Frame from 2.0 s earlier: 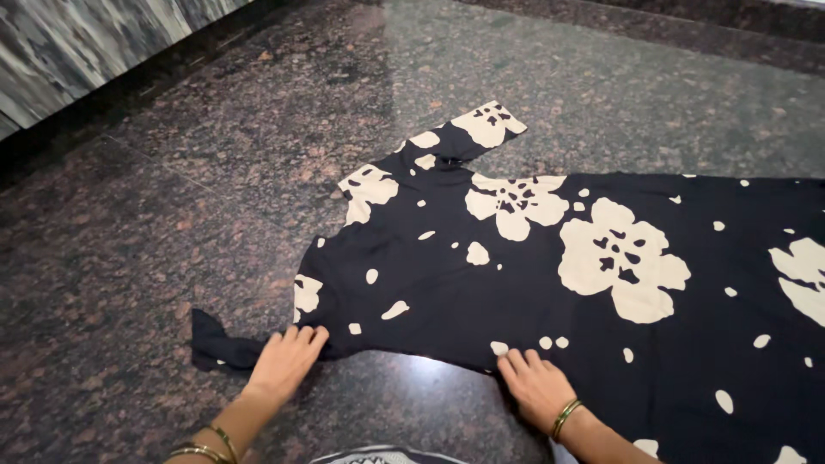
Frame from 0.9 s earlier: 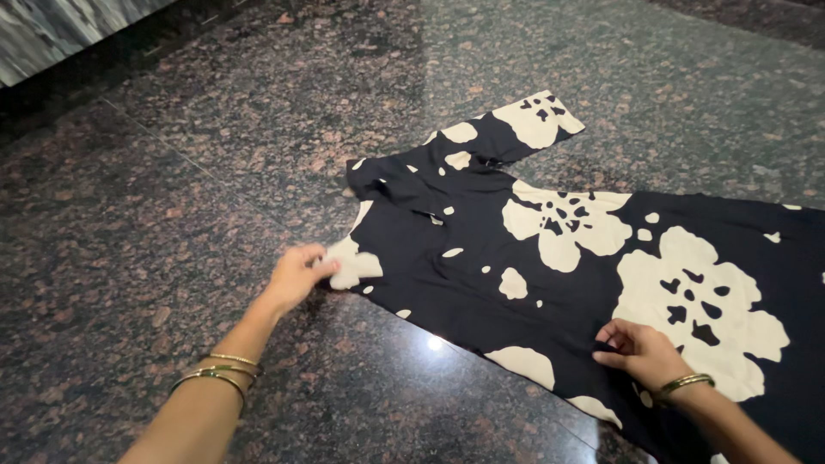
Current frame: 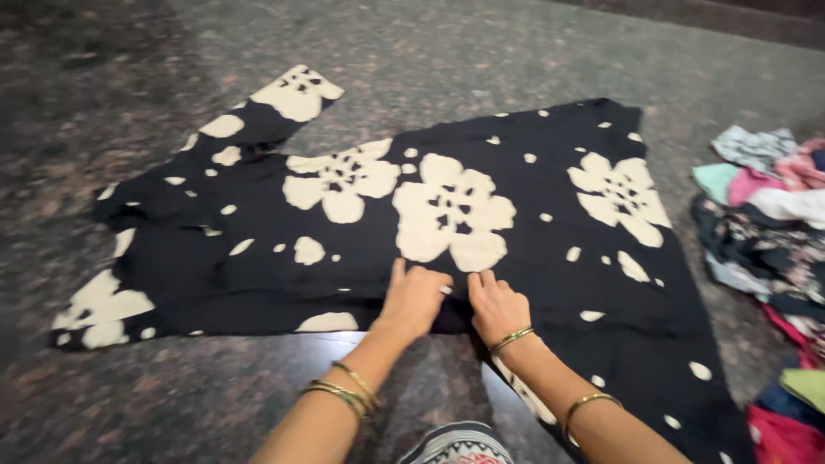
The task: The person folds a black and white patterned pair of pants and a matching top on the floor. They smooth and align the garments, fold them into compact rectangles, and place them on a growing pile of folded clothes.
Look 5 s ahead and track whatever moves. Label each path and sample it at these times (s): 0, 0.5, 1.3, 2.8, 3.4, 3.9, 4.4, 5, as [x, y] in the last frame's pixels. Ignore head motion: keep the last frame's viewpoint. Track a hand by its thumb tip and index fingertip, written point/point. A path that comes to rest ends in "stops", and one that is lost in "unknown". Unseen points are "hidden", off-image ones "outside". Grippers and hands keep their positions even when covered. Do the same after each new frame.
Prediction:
black dress with cream flowers: [432, 232] [418, 242] [401, 219] [424, 202] [392, 215] [344, 217] [404, 218] [414, 223]
left hand: [439, 291]/[448, 286] [435, 291]/[435, 286] [398, 243]/[387, 235] [221, 305]/[198, 288] [237, 299]/[197, 265] [232, 312]/[198, 272] [225, 304]/[197, 287] [207, 267]/[213, 275]
right hand: [484, 302]/[479, 288] [742, 338]/[737, 328] [578, 222]/[598, 199] [422, 244]/[409, 220] [276, 250]/[280, 247] [149, 194]/[130, 168] [358, 254]/[363, 249] [330, 265]/[339, 251]

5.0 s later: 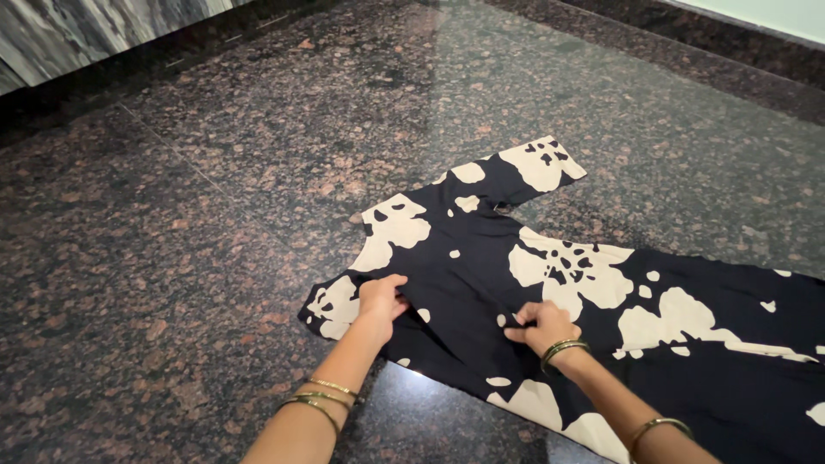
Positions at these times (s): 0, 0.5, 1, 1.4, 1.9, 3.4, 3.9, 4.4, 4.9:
black dress with cream flowers: [632, 342] [639, 336] [636, 342] [638, 345] [656, 347] [647, 340] [646, 351] [629, 352] [621, 346]
left hand: [401, 278]/[401, 285] [369, 277]/[384, 274] [372, 304]/[360, 311] [354, 314]/[331, 299] [442, 339]/[440, 290] [752, 390]/[752, 351] [747, 395]/[778, 379] [719, 458]/[737, 455] [728, 450]/[715, 441]
right hand: [507, 332]/[522, 320] [518, 237]/[535, 212] [526, 327]/[533, 291] [538, 376]/[548, 321] [553, 390]/[555, 341] outside outside outside outside

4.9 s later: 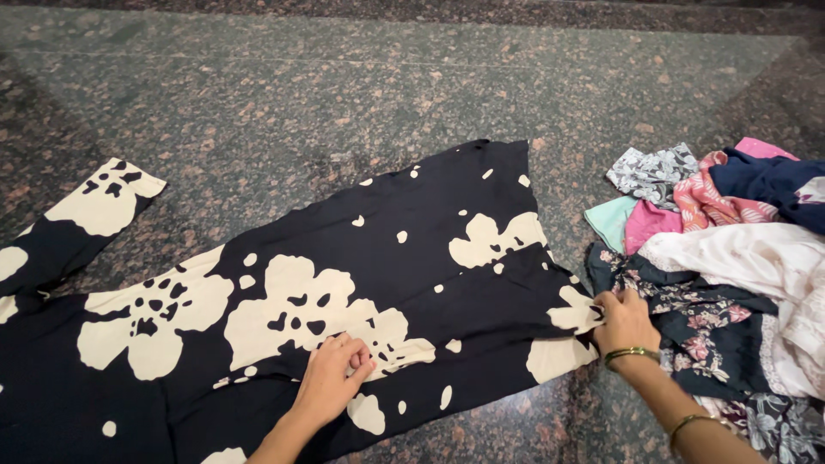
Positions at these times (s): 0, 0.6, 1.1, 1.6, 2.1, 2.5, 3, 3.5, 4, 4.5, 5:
black dress with cream flowers: [264, 342] [270, 339] [274, 338] [268, 339] [270, 344] [273, 341] [262, 343] [284, 338] [279, 348] [298, 343] [294, 343]
left hand: [371, 367]/[362, 366] [377, 374]/[365, 366] [380, 372]/[368, 361] [378, 374]/[366, 362] [380, 383]/[367, 367] [384, 377]/[367, 373] [422, 380]/[411, 335] [242, 296]/[229, 266] [252, 274]/[241, 259] [247, 268]/[241, 257] [247, 288]/[262, 266]
right hand: [603, 320]/[597, 304] [567, 288]/[560, 261] [519, 299]/[534, 274] [581, 310]/[604, 296] [618, 287]/[625, 284] [620, 320]/[627, 312] [485, 318]/[494, 274] [372, 232]/[362, 218] [339, 256]/[324, 234] [475, 181]/[469, 177] [508, 209]/[509, 205]

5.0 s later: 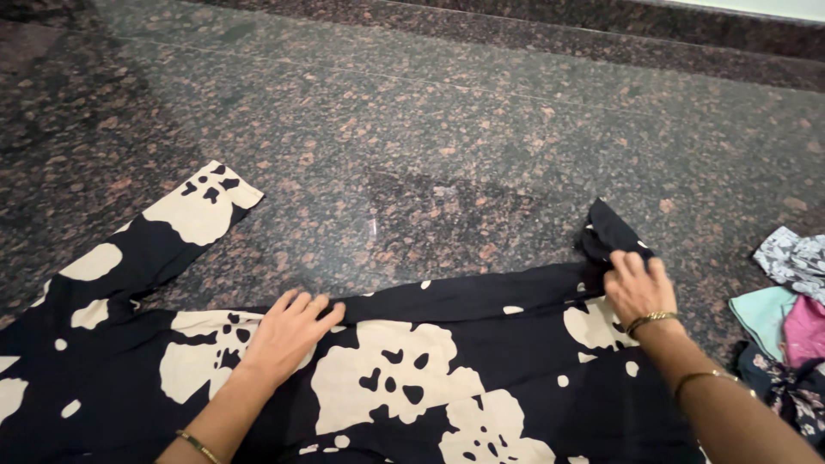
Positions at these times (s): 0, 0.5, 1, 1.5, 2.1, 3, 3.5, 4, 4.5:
black dress with cream flowers: [355, 400] [351, 398] [354, 401] [343, 410] [346, 441] [354, 435] [349, 445] [294, 447] [193, 446]
left hand: [315, 327]/[335, 305] [310, 331]/[318, 313] [304, 325]/[288, 310] [252, 332]/[268, 314] [233, 440]/[258, 419] outside/[243, 454] outside/[263, 455] outside/[36, 444] [89, 459]/[87, 405]
right hand: [619, 284]/[619, 278] [680, 317]/[690, 309] [593, 277]/[584, 257] [650, 290]/[650, 276] [687, 401]/[678, 380] [724, 425]/[739, 409] [634, 386]/[633, 352] [264, 361]/[267, 344] [67, 276]/[83, 263]

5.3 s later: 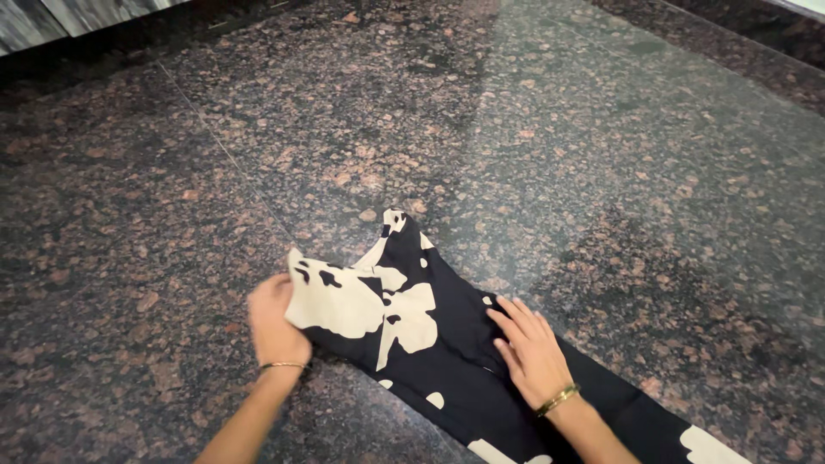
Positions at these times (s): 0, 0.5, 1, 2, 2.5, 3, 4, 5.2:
black dress with cream flowers: [586, 419] [588, 403] [620, 442] outside outside outside outside outside
left hand: [300, 306]/[287, 283] [425, 225]/[412, 225] [393, 237]/[397, 219] [377, 386]/[431, 354] [316, 309]/[262, 292] [319, 298]/[326, 272] [464, 343]/[465, 321] outside/[487, 385]
right hand: [495, 342]/[489, 312] [478, 339]/[470, 300] [534, 330]/[543, 295] outside/[632, 450] [448, 422]/[451, 398] [429, 374]/[427, 345] [584, 450]/[606, 411] outside

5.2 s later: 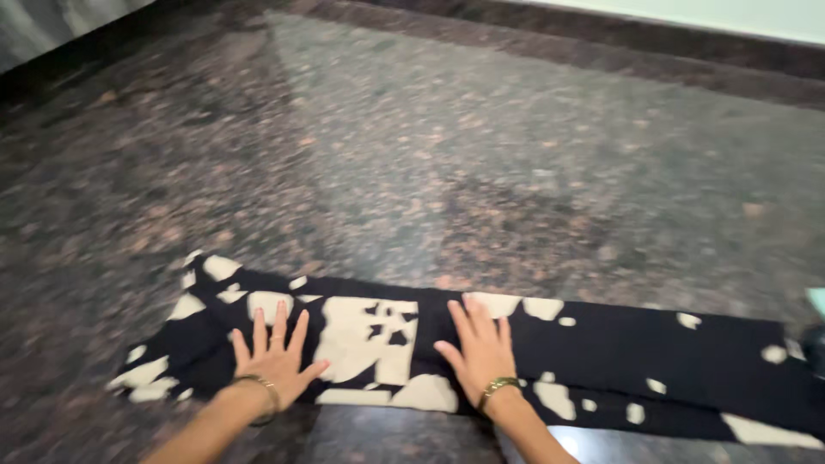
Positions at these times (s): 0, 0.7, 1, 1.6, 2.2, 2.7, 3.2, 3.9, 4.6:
black dress with cream flowers: [458, 354] [455, 331] [455, 335] [451, 340] [431, 343] [462, 351] [505, 357] stops
left hand: [326, 363]/[302, 314] [604, 388]/[597, 345] [607, 401]/[600, 353] [501, 312]/[528, 318] [510, 351]/[512, 327] [510, 354]/[512, 342] [541, 387]/[533, 344] [544, 391]/[536, 344] [548, 394]/[538, 343]
right hand: [441, 344]/[458, 306] [774, 422]/[779, 447] [786, 369]/[781, 370] [632, 379]/[618, 349] [685, 369]/[698, 350] [712, 369]/[735, 370] [780, 386]/[822, 377] [692, 375]/[690, 346] [670, 379]/[700, 366]

